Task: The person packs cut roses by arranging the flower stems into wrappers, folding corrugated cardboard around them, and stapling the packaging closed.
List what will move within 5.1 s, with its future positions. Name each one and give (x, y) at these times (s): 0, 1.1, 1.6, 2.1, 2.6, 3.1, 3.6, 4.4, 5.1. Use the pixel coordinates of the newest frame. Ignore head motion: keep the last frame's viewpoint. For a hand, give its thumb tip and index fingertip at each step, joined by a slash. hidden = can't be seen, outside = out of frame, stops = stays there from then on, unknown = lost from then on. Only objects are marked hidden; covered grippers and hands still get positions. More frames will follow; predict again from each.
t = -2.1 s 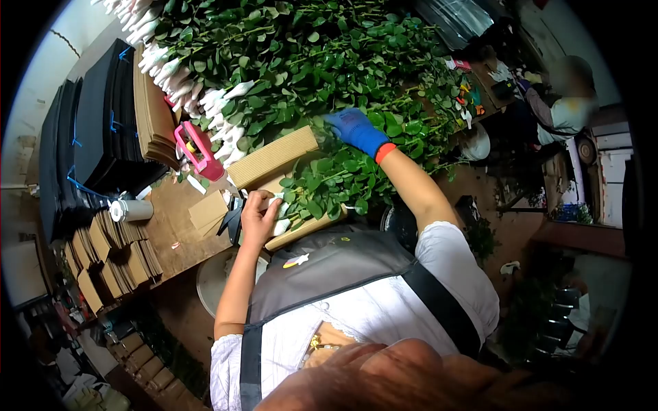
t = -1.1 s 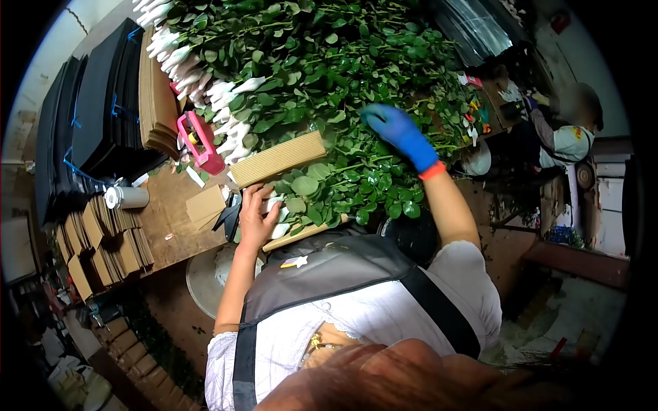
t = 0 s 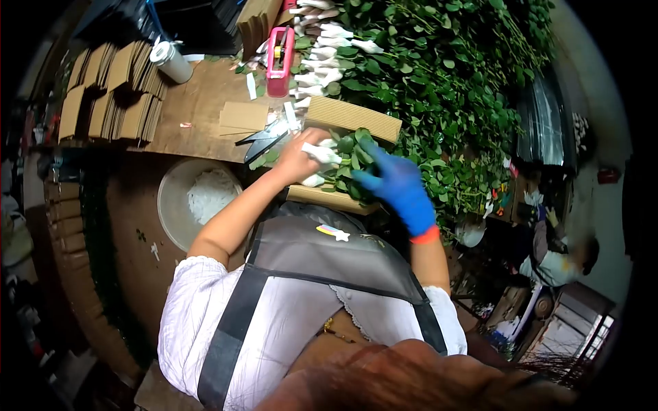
leafy pale rose: (352, 172) (352, 172) (352, 172) (331, 167) stops
leafy pale rose: (358, 160) (338, 153) (337, 154) (334, 153) stops
bunch of white bud sleeves: (321, 155) (315, 154) (312, 162) (282, 189) (272, 199) (244, 186) hidden hidden hidden
left hand: (325, 155)/(327, 138) (308, 138)/(303, 144) (311, 148)/(303, 152) (308, 163)/(299, 163) (300, 175)/(291, 177) (240, 179)/(231, 185) (302, 177)/(306, 143) (315, 188)/(312, 144) (321, 162)/(316, 152)
right hand: (359, 175)/(364, 146) (345, 149)/(352, 143) (340, 154)/(349, 141) (340, 167)/(344, 164) (329, 186)/(336, 179) (336, 184)/(343, 179) (341, 187)/(345, 183) (332, 172)/(337, 170) (334, 165)/(341, 156)

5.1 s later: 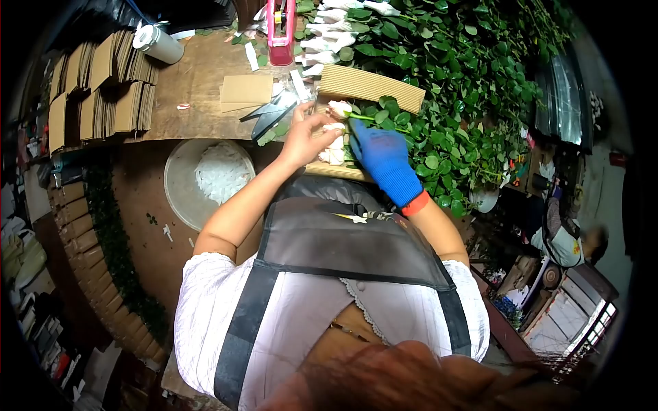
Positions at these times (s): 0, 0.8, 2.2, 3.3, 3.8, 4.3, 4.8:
small cardboard sheet: (248, 88) (248, 88) (310, 105) (348, 135) (348, 127) (345, 118) (342, 109)
left hand: (338, 135)/(331, 124) (339, 122)/(330, 112) (294, 104)/(289, 112) (337, 163)/(347, 119) (338, 150)/(349, 116) (351, 138)/(364, 114) (329, 162)/(346, 143)
right hand: (353, 139)/(359, 129) (370, 129)/(365, 118) (355, 144)/(352, 124) (368, 193)/(363, 186) (389, 196)/(398, 161) (360, 129)/(365, 122) (372, 96)/(372, 73)

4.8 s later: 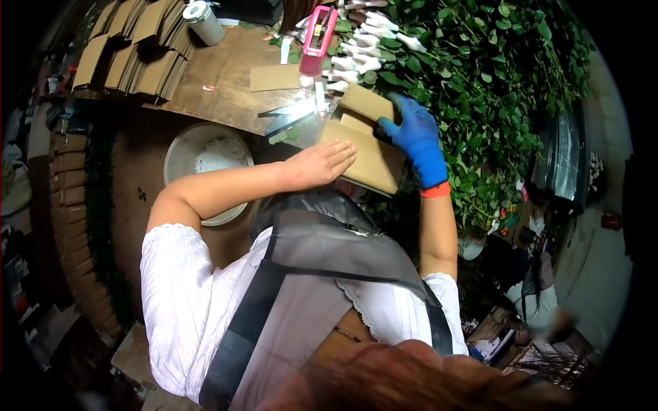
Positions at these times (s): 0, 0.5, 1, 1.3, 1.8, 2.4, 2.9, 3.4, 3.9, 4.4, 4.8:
corrugated cardboard wrapper: (365, 142) (363, 144) (358, 144) (358, 143) (359, 142) (350, 143) (354, 143) (353, 143) (358, 143) (376, 154) (372, 153)
black stapler: (290, 116) (290, 116) (290, 116) (294, 116) (306, 140) (287, 159) (295, 163) (313, 106) (304, 108) (410, 193) (433, 189)
left hand: (333, 170)/(353, 155) (327, 164)/(324, 145) (312, 136)/(309, 140) (283, 130)/(282, 109) (285, 154)/(300, 135) (272, 155)/(277, 141) (291, 149)/(290, 146) (307, 94)/(311, 89) (283, 116)/(290, 93) (358, 176)/(390, 141) (367, 176)/(393, 152)
right hand: (386, 118)/(390, 97) (368, 161)/(359, 142) (364, 169)/(358, 147) (363, 171)/(358, 146) (365, 172)/(357, 145) (367, 174)/(356, 145) (362, 179)/(357, 144) (366, 176)/(357, 145) (355, 176)/(364, 148) (392, 206)/(418, 184) (411, 196)/(420, 187)

